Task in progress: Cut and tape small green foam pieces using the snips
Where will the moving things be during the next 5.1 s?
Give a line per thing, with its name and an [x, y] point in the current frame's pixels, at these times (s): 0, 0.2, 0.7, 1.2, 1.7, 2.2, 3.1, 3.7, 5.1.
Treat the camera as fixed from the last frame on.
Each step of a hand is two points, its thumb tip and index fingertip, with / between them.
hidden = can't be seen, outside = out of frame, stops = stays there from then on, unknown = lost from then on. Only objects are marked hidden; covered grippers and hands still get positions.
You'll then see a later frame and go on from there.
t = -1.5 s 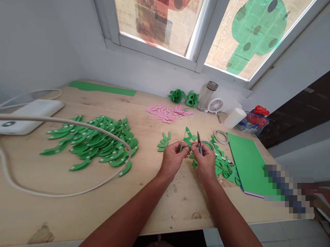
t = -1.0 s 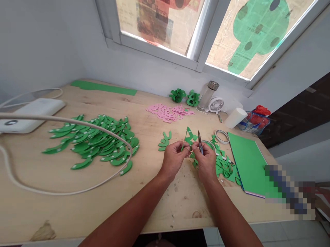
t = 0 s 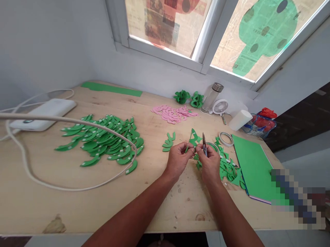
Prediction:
curved green foam piece: [194, 140] [194, 140] [193, 140] [192, 140] [197, 141] [196, 142] [200, 148] [198, 155] hidden
left hand: [197, 149]/[195, 151] [197, 149]/[195, 151] [195, 149]/[194, 152] [194, 149]/[193, 152] [196, 145]/[197, 147] [198, 150]/[197, 150] [200, 155]/[199, 157] [199, 153]/[198, 158] [163, 147]/[166, 147]
right hand: [197, 148]/[197, 148] [197, 148]/[197, 148] [196, 148]/[196, 149] [199, 147]/[197, 148] [200, 147]/[201, 149] [199, 148]/[199, 149] [201, 146]/[203, 150] [203, 145]/[204, 150] [201, 146]/[199, 149]

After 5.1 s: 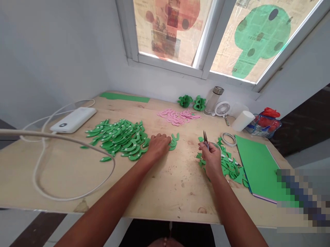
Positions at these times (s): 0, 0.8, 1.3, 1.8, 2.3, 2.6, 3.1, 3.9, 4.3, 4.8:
blue-handled snips: [206, 142] [201, 146] [194, 149] [189, 153] [187, 154] [187, 155] [193, 151] [195, 148] [193, 149] [199, 145]
left hand: [168, 146]/[170, 146] [174, 157]/[177, 158] [184, 140]/[183, 139] [183, 145]/[184, 146] [181, 146]/[181, 148] [180, 147]/[181, 149] [181, 143]/[180, 145] [189, 150]/[189, 152] [188, 150]/[189, 152] [183, 154]/[183, 153]
right hand: [201, 143]/[200, 147] [198, 147]/[197, 150] [192, 151]/[193, 150] [186, 156]/[189, 153] [185, 157]/[189, 155] [185, 157]/[189, 154] [190, 152]/[192, 152] [189, 150]/[190, 152] [189, 152]/[190, 154] [194, 148]/[195, 150]

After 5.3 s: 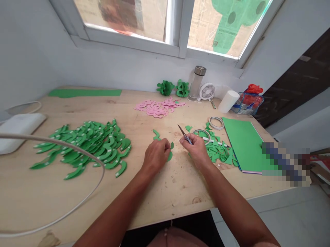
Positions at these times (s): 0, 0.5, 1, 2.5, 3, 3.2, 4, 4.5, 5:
wavy green foam piece: [171, 151] [173, 155] [169, 158] [166, 154] [167, 154] [167, 154] [168, 155] [169, 154] [169, 150]
left hand: [168, 151]/[169, 151] [175, 152]/[174, 156] [177, 153]/[177, 159] [179, 146]/[178, 146] [179, 146]/[178, 145] [179, 146]/[179, 145] [178, 145]/[180, 145] [177, 145]/[179, 147] [174, 144]/[175, 148]

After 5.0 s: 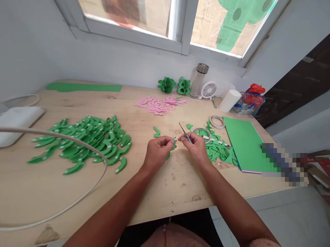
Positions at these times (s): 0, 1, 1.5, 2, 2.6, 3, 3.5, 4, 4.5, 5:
blue-handled snips: [186, 134] [182, 138] [179, 139] [176, 141] [176, 142] [176, 142] [176, 142] [185, 135] [184, 138] [186, 134]
wavy green foam piece: [172, 147] [163, 141] [157, 130] [164, 130] [164, 131] [164, 130] [164, 131] [163, 140] [169, 144] [172, 144]
left hand: [176, 142]/[176, 145] [167, 136]/[165, 134] [164, 135]/[166, 131] [167, 138]/[171, 137] [167, 138]/[170, 138] [167, 139]/[169, 140] [167, 139]/[169, 140] [170, 138]/[169, 139] [178, 144]/[176, 145] [175, 142]/[171, 129]
right hand: [181, 138]/[180, 140] [178, 141]/[180, 137] [177, 142]/[180, 137] [175, 145]/[178, 142] [175, 145]/[177, 143] [175, 146]/[178, 143] [174, 145]/[178, 143] [179, 140]/[181, 139] [178, 142]/[179, 144] [179, 139]/[182, 142]

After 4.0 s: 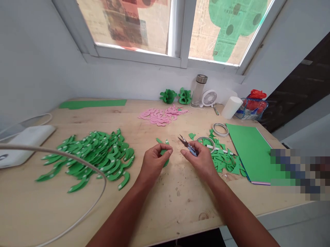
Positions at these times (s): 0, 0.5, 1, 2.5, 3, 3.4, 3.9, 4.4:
wavy green foam piece: [166, 152] [172, 156] [175, 157] [178, 150] stops
left hand: [173, 151]/[172, 151] [181, 156]/[180, 157] [178, 154]/[173, 141] [179, 153]/[178, 156] [180, 152]/[178, 156] [180, 153]/[179, 156] stops

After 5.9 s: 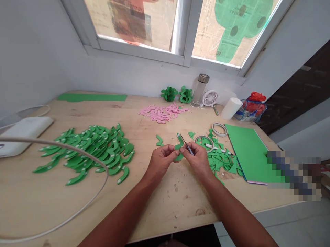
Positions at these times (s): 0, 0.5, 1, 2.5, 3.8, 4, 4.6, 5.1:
blue-handled snips: [187, 145] [190, 143] [185, 147] [180, 152] [181, 149] [182, 149] [180, 158] [182, 161]
wavy green foam piece: [179, 147] [179, 144] [169, 133] [175, 133] [169, 135] [175, 140] [177, 140] [180, 142]
left hand: [183, 152]/[180, 153] [180, 151]/[178, 150] [170, 145]/[170, 142] [173, 149]/[177, 146] [172, 145]/[172, 145] [176, 149]/[177, 150] [178, 151]/[178, 155] [180, 152]/[179, 157]
right hand: [181, 149]/[183, 152] [185, 146]/[185, 145] [180, 152]/[182, 145] [178, 155]/[181, 151] [178, 153]/[182, 150] [177, 153]/[182, 151] [182, 151]/[180, 151] [182, 153]/[183, 153]

